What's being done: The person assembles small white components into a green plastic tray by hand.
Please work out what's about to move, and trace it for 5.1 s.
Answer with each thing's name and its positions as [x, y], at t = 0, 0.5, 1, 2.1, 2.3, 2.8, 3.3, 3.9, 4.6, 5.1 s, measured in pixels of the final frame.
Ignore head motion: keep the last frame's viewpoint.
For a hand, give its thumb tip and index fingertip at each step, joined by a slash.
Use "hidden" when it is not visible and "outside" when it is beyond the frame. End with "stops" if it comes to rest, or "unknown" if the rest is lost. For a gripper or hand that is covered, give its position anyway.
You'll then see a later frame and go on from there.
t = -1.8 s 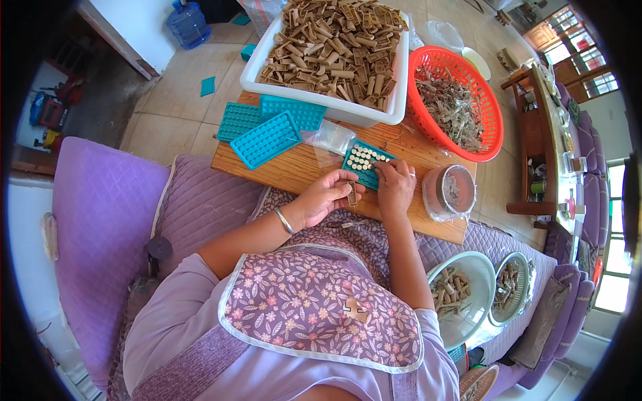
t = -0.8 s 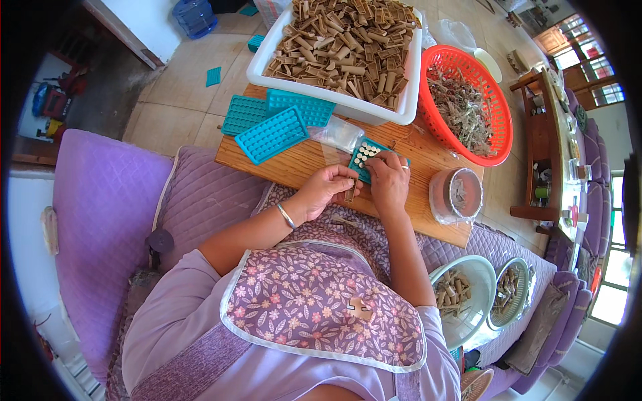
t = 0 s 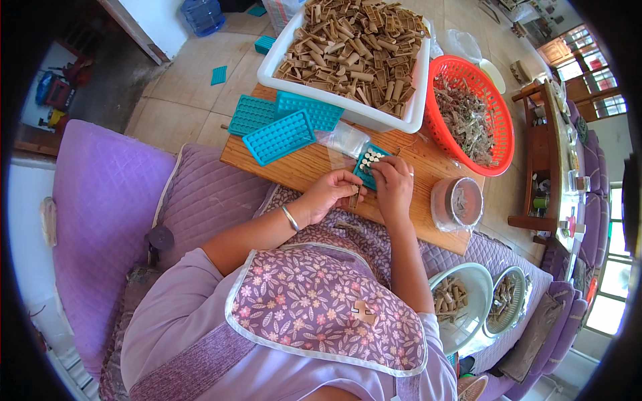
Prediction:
brown plastic half-shell: [354, 199] [355, 198] [354, 198] [351, 191] [359, 179] [375, 158] [362, 167] [360, 187] [348, 167] [353, 150]
small circuit board with wrapped wire: [348, 227] [346, 225] [348, 227] [354, 215] [355, 213] [377, 184] [363, 199] [352, 209] [356, 200] [358, 183]
left hand: [356, 187]/[359, 182] [356, 187]/[359, 182] [356, 187]/[360, 184] [353, 179]/[356, 175] [361, 166]/[364, 163] [375, 143]/[378, 138] [360, 155]/[364, 148] [362, 177]/[365, 171] [345, 155]/[350, 149] [350, 134]/[353, 129]
right hand: [374, 173]/[374, 169] [367, 187]/[369, 183] [367, 188]/[367, 183] [387, 72]/[396, 72] [385, 71]/[387, 70] [413, 114]/[417, 112] [396, 169]/[397, 166] [371, 177]/[374, 176] [390, 82]/[392, 80] [401, 94]/[402, 97]

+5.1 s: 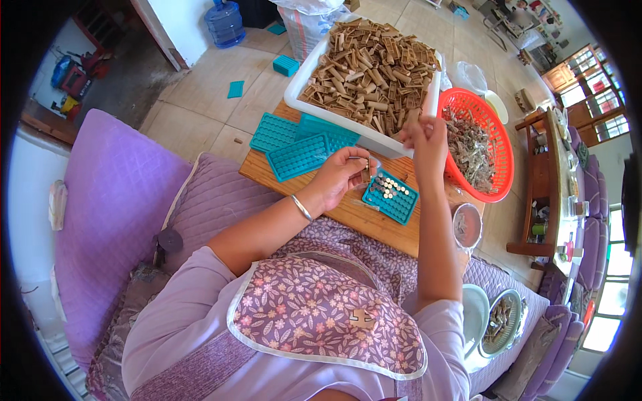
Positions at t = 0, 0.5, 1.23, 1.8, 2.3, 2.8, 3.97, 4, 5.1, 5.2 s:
brown plastic half-shell: [365, 174] [394, 194] [393, 203] [394, 198] [393, 188] [388, 195] [377, 190] [377, 189] [376, 189] [371, 185]
brown plastic half-shell cover: [409, 128] [413, 185] [404, 184] [408, 186] [424, 187] [410, 259] [376, 220] [378, 219] [390, 221] [394, 223]
small circuit board with wrapped wire: [368, 206] [377, 215] [390, 228] [391, 219] [392, 211] [380, 215] [382, 198] [383, 197] [389, 195] [393, 198]
left hand: [364, 160]/[367, 155] [395, 181]/[395, 176] [397, 188]/[394, 183] [397, 182]/[397, 179] [397, 174]/[394, 171] [397, 188]/[396, 182] [394, 176]/[393, 181] [393, 177]/[392, 182] [386, 175]/[385, 176] [382, 171]/[381, 172]
right hand: [413, 125]/[414, 128] [411, 197]/[416, 191] [401, 197]/[404, 195] [411, 197]/[416, 194] [423, 197]/[422, 192] [422, 246]/[417, 247] [379, 197]/[376, 201] [383, 196]/[379, 200] [397, 200]/[394, 202] [399, 201]/[395, 201]

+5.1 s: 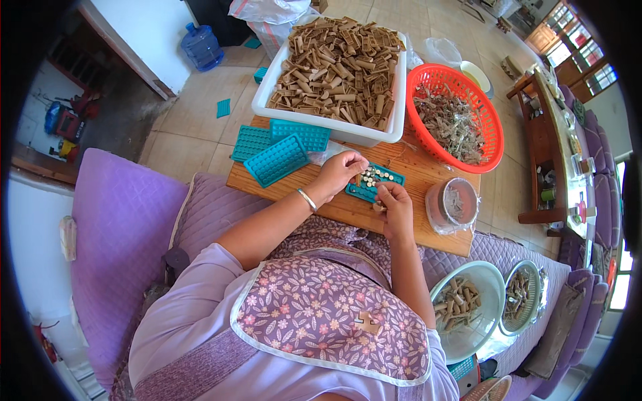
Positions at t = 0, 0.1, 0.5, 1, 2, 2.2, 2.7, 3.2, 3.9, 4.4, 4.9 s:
brown plastic half-shell: [358, 178] [353, 176] [337, 176] [315, 177] stops
brown plastic half-shell cover: [378, 208] [383, 209] [387, 220] [391, 242] [370, 231] [369, 234] [369, 237] [396, 251] [363, 235] [371, 244] [373, 234]
brown plastic half-shell: hidden hidden hidden hidden [373, 192] [376, 196] [377, 194] [350, 194] [352, 222] [356, 225] [352, 219]
small circuit board with wrapped wire: [373, 182] [377, 184] [376, 189] [386, 211] [375, 207] [377, 207] [380, 203] [360, 216] [350, 244] [359, 243] [360, 235]
left hand: [366, 163]/[367, 164] [362, 160]/[363, 161] [331, 162]/[337, 158] [349, 94]/[351, 95] [369, 193]/[377, 178] [374, 196]/[380, 183] [379, 199]/[383, 188] [347, 189]/[355, 183] [350, 214]/[356, 208] [355, 216]/[361, 211] [356, 211]/[360, 205]
right hand: [381, 186]/[379, 188] [384, 186]/[380, 187] [388, 198]/[384, 200] [390, 218]/[389, 218] [382, 207]/[383, 205] [380, 208]/[383, 208] [379, 213]/[382, 211] [395, 230]/[399, 224] [367, 240]/[367, 243] [374, 224]/[376, 221] [373, 211]/[374, 206]

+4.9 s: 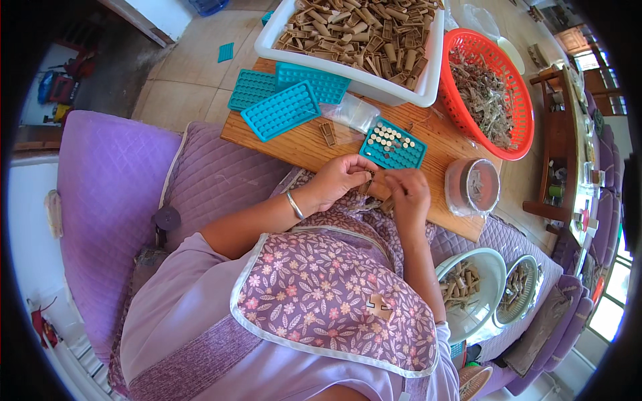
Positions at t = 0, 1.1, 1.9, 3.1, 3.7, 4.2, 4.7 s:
brown plastic half-shell cover: [387, 206] hidden [394, 195] [370, 195] [386, 199] [380, 203] [386, 195]
brown plastic half-shell: [365, 185] [356, 178] [366, 183] [363, 174] [375, 158] [384, 146] [386, 145]
left hand: [371, 177]/[376, 171] [361, 169]/[367, 164] [365, 174]/[372, 165] [363, 169]/[369, 163] [377, 144]/[381, 140] [386, 131]/[388, 128] [386, 128]/[386, 125]
right hand: [390, 179]/[392, 174] [377, 163]/[378, 160] [382, 173]/[381, 177] [371, 167]/[372, 175] [383, 167]/[389, 165] [372, 175]/[380, 168] [384, 169]/[391, 166]

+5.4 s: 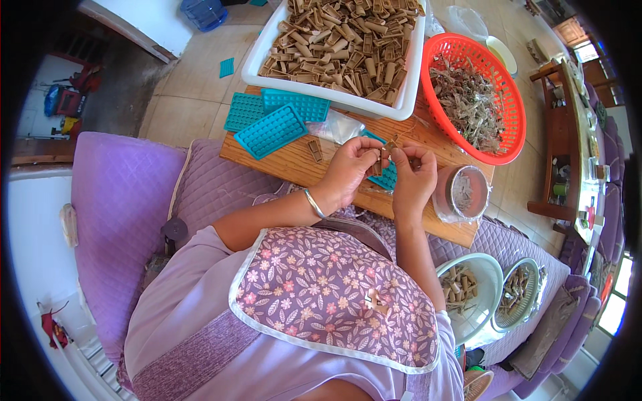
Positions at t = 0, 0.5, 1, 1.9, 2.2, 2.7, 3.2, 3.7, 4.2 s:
brown plastic half-shell cover: [391, 143] hidden hidden [400, 151] [405, 161] hidden hidden hidden hidden
brown plastic half-shell: [377, 165] [377, 171] [379, 169] [374, 159] [369, 161] [365, 167] [367, 174] [365, 183] hidden
small circuit board with wrapped wire: [375, 191] [375, 194] [377, 193] [379, 181] [370, 186] [353, 190] hidden hidden hidden
left hand: [378, 151]/[381, 146] [378, 155]/[380, 150] [375, 154]/[378, 148] [375, 145]/[375, 140] [376, 151]/[374, 146] [369, 151]/[374, 150] [369, 157]/[374, 158] [373, 168]/[374, 168] [371, 161]/[369, 156]
right hand: [400, 152]/[406, 152] [386, 164]/[390, 161] [385, 162]/[390, 159] [398, 158]/[406, 148] [407, 167]/[410, 155] [378, 164]/[382, 157] [375, 166]/[377, 161] [375, 177]/[379, 170] [366, 175]/[374, 169]

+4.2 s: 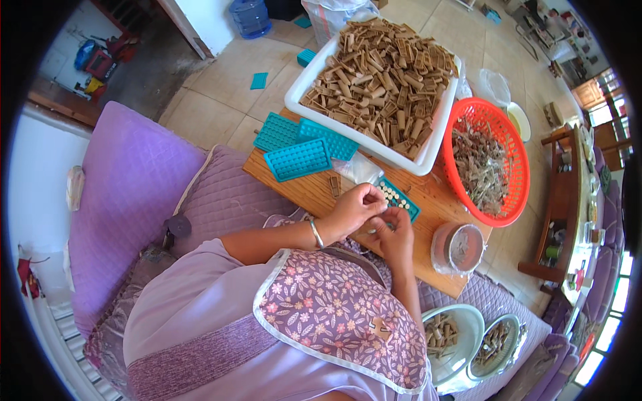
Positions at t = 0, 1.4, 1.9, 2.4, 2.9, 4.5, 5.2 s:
brown plastic half-shell: hidden hidden hidden [377, 204] [376, 207] [366, 212] [367, 216]
small circuit board with wrapped wire: hidden [372, 210] [385, 216] [385, 205] [381, 208] hidden [362, 232]
left hand: [383, 205]/[381, 201] [323, 116]/[323, 111] [321, 87]/[323, 81] [375, 208]/[373, 196] [375, 212]/[379, 200] [365, 207]/[371, 200] [367, 208]/[372, 202]
right hand: [376, 217]/[383, 213] [377, 212]/[375, 216] [393, 215]/[390, 218] [385, 212]/[386, 210] [383, 215]/[386, 214] [366, 231]/[368, 220] [388, 213]/[394, 212]

